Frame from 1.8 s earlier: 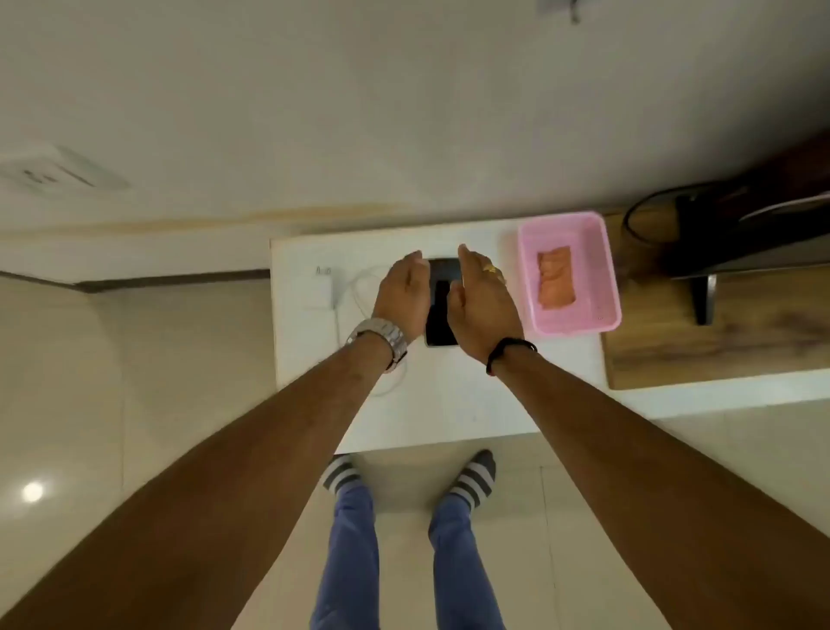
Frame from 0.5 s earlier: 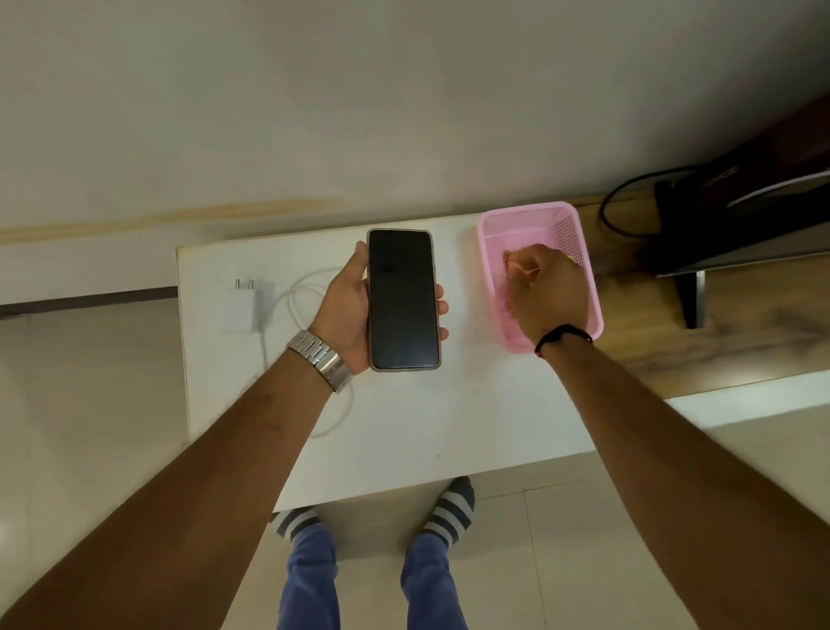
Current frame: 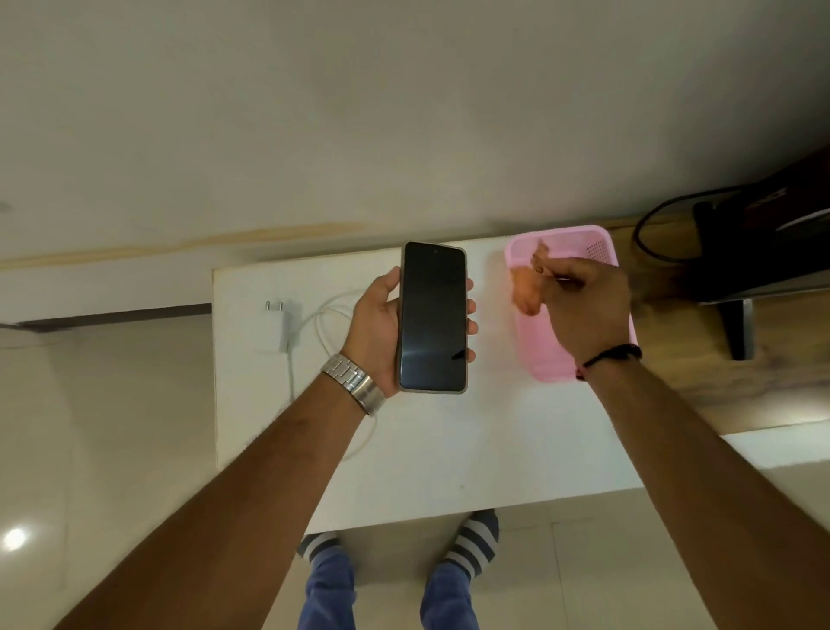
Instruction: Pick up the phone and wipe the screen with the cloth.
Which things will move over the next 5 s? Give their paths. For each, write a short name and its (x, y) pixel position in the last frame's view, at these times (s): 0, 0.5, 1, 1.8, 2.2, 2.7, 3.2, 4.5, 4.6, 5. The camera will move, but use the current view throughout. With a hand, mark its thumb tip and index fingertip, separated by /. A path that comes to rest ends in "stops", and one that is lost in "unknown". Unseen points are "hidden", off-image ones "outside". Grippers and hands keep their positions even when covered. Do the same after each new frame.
black smartphone: (433, 317) (434, 300) (415, 286) (413, 299) (407, 296) (416, 304) (404, 290) (418, 289) (425, 302) (411, 299)
small orange cloth: (528, 284) (425, 237) (377, 271) (347, 308) (346, 300) (399, 185) (398, 255) (365, 301) (385, 222) (349, 175)
left hand: (412, 271)/(469, 292) (416, 246)/(459, 258) (385, 236)/(453, 249) (374, 250)/(437, 271) (370, 239)/(440, 252) (384, 232)/(444, 240) (362, 229)/(442, 235) (379, 229)/(456, 239) (397, 239)/(456, 234) (378, 226)/(434, 230)
right hand: (548, 265)/(541, 290) (442, 272)/(426, 243) (397, 321)/(370, 277) (379, 353)/(352, 320) (378, 345)/(346, 299) (417, 219)/(398, 181) (430, 300)/(402, 263) (396, 336)/(366, 300) (412, 225)/(387, 204) (388, 175)/(366, 175)

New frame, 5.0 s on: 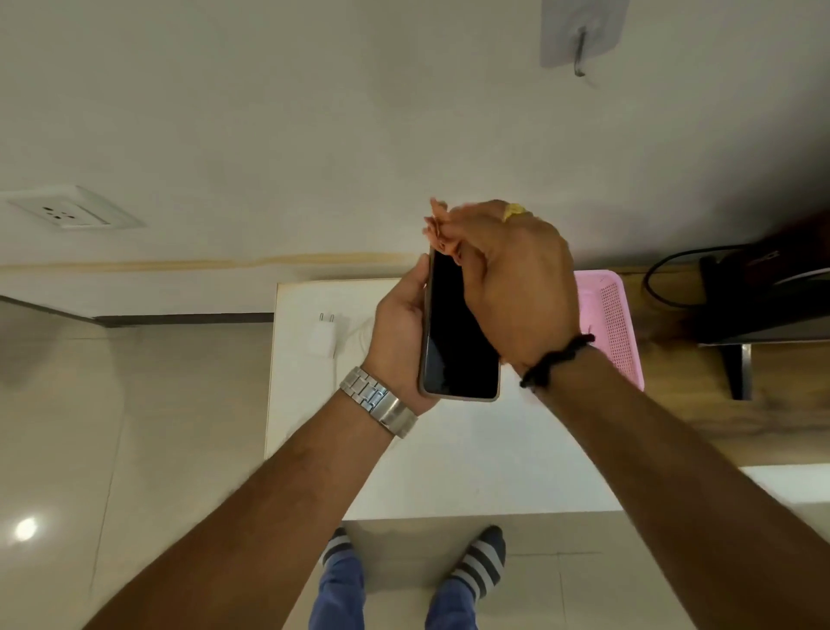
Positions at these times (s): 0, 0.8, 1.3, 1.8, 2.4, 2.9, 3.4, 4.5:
black smartphone: (460, 316) (466, 313) (461, 288) (486, 307) (478, 283) (485, 309) (469, 302) (478, 312)
small orange cloth: (440, 231) (458, 227) (460, 311) (498, 249) (466, 296) (454, 254) (485, 245) (485, 235)
left hand: (438, 260)/(479, 266) (436, 260)/(488, 274) (426, 243)/(492, 260) (455, 255)/(512, 268) (445, 244)/(507, 258) (458, 262)/(499, 270) (438, 256)/(490, 263) (458, 259)/(507, 266)
right hand: (458, 230)/(436, 225) (474, 229)/(452, 226) (479, 353)/(463, 315) (508, 259)/(494, 244) (480, 316)/(459, 291) (470, 260)/(449, 251) (498, 248)/(478, 235) (512, 230)/(490, 232)

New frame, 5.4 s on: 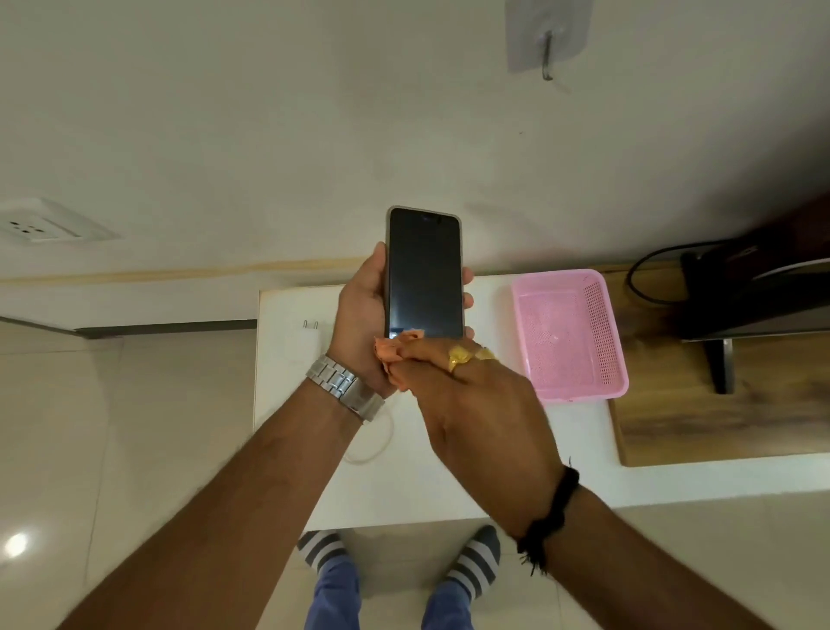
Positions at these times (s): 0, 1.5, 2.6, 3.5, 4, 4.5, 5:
black smartphone: (424, 294) (443, 316) (452, 312) (462, 313) (457, 319) (451, 317) (455, 328)
small orange cloth: (393, 355) (455, 232) (463, 329) (459, 308) (442, 277) (426, 291) (426, 297)
left hand: (390, 252)/(452, 265) (410, 270)/(466, 280) (417, 267)/(483, 280) (424, 270)/(488, 286) (432, 270)/(477, 273) (421, 270)/(464, 275) (426, 281)/(467, 284)
right hand: (418, 392)/(395, 354) (475, 238)/(464, 247) (486, 340)/(468, 323) (474, 314)/(463, 304) (460, 280)/(445, 280) (441, 296)/(429, 292) (439, 296)/(421, 300)

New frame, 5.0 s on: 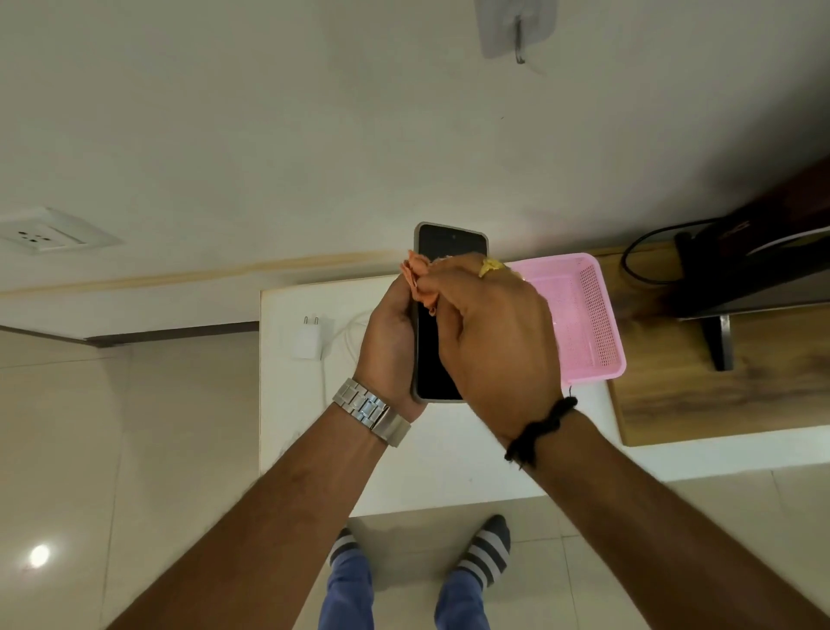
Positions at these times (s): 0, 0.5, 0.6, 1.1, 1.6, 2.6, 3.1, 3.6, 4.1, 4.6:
black smartphone: (451, 312) (468, 307) (472, 310) (467, 310) (452, 294) (450, 298) (449, 302) (441, 302) (452, 312) (464, 322)
small orange cloth: (419, 279) (474, 229) (461, 230) (452, 238) (421, 282) (452, 313) (434, 354) (464, 355) (474, 330) (460, 276)
left hand: (421, 267)/(461, 269) (431, 262)/(487, 265) (439, 265)/(489, 268) (433, 269)/(486, 266) (421, 254)/(457, 264) (419, 258)/(475, 270) (419, 265)/(476, 279) (408, 267)/(465, 278) (421, 275)/(475, 282) (435, 282)/(473, 286)
right hand: (430, 276)/(415, 284) (491, 231)/(482, 233) (476, 228)/(468, 236) (461, 236)/(456, 245) (436, 287)/(424, 291) (466, 341)/(458, 311) (448, 364)/(434, 333) (472, 369)/(469, 347) (488, 359)/(482, 338) (475, 270)/(462, 271)

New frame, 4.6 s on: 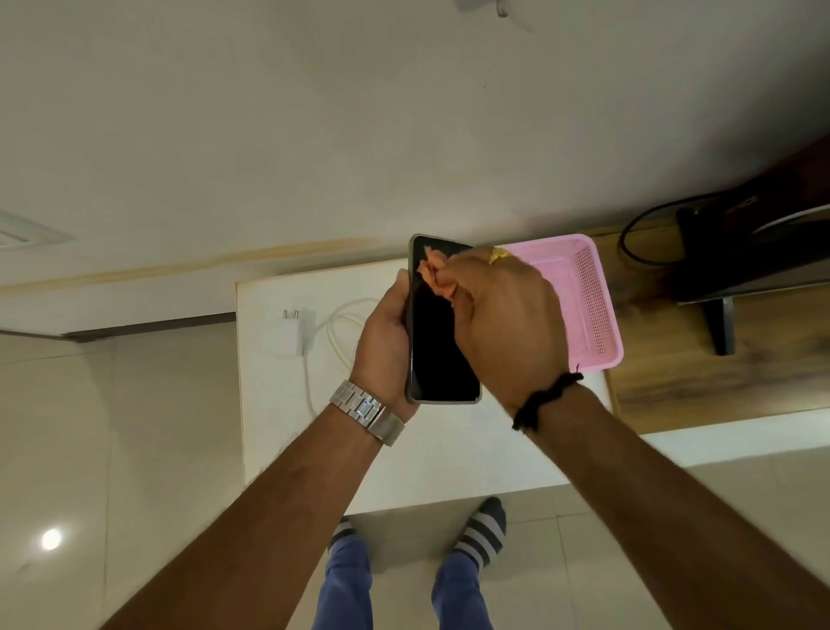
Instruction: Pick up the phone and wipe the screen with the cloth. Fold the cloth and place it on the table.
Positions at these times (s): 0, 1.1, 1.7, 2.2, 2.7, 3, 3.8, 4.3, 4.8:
black smartphone: (444, 320) (439, 317) (434, 310) (418, 297) (433, 300) (428, 304) (444, 346) (433, 347) (433, 347)
small orange cloth: (434, 273) (447, 249) (397, 280) (418, 345) (403, 342) (426, 345) (484, 370) (475, 369) (475, 362)
left hand: (410, 277)/(453, 279) (402, 276)/(448, 279) (397, 268)/(446, 277) (383, 258)/(439, 270) (400, 265)/(451, 275) (390, 272)/(449, 279) (442, 335)/(441, 336) (430, 325)/(413, 337) (470, 352)/(473, 347)
right hand: (450, 267)/(438, 267) (449, 237)/(445, 246) (412, 282)/(394, 280) (441, 374)/(420, 345) (420, 376)/(402, 341) (435, 358)/(436, 340) (488, 379)/(486, 364) (483, 378)/(477, 362) (481, 350)/(470, 358)

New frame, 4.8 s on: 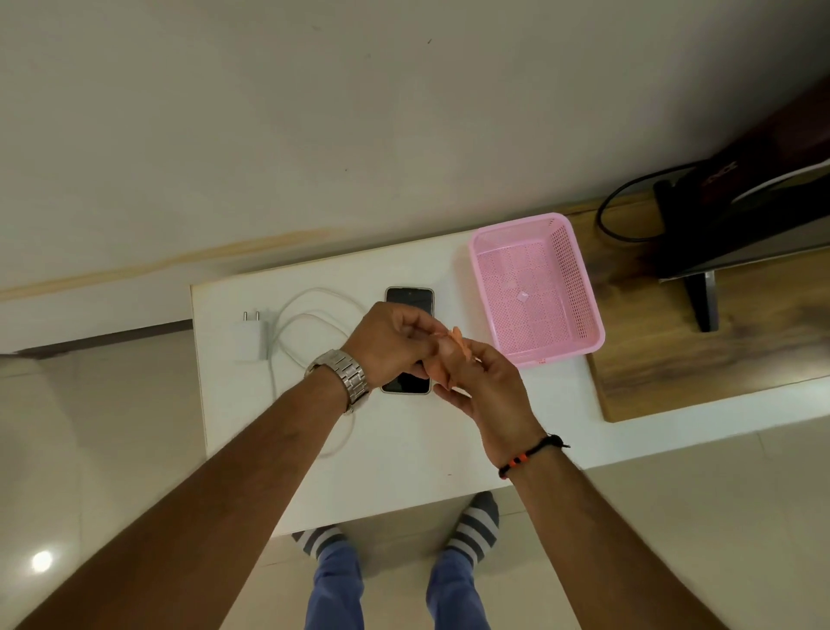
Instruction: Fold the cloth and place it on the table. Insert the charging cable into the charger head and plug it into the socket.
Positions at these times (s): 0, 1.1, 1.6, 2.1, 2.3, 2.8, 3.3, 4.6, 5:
small orange cloth: (449, 355) (463, 329) stops
white charger head: (249, 339) (249, 339) (249, 339) (245, 341) (243, 342) (239, 344) (220, 347) (214, 268) (206, 273)
white charging cable: (289, 355) (289, 355) (289, 355) (289, 355) (289, 355) (289, 355) (257, 386) (85, 409) (95, 402)
left hand: (440, 344)/(443, 338) (444, 311)/(460, 309) (381, 318)/(396, 287) (297, 310)/(297, 286) (243, 318)/(235, 302) (245, 335)/(230, 337) (211, 342)/(218, 344) (197, 262)/(214, 256) (183, 263)/(201, 256)
right hand: (451, 341)/(440, 351) (455, 361)/(457, 346) (442, 353)/(428, 353) (398, 353)/(390, 333) (349, 357)/(335, 339) (256, 346)/(251, 332) (319, 414)/(320, 411) (237, 297)/(236, 296) (223, 309)/(252, 292)

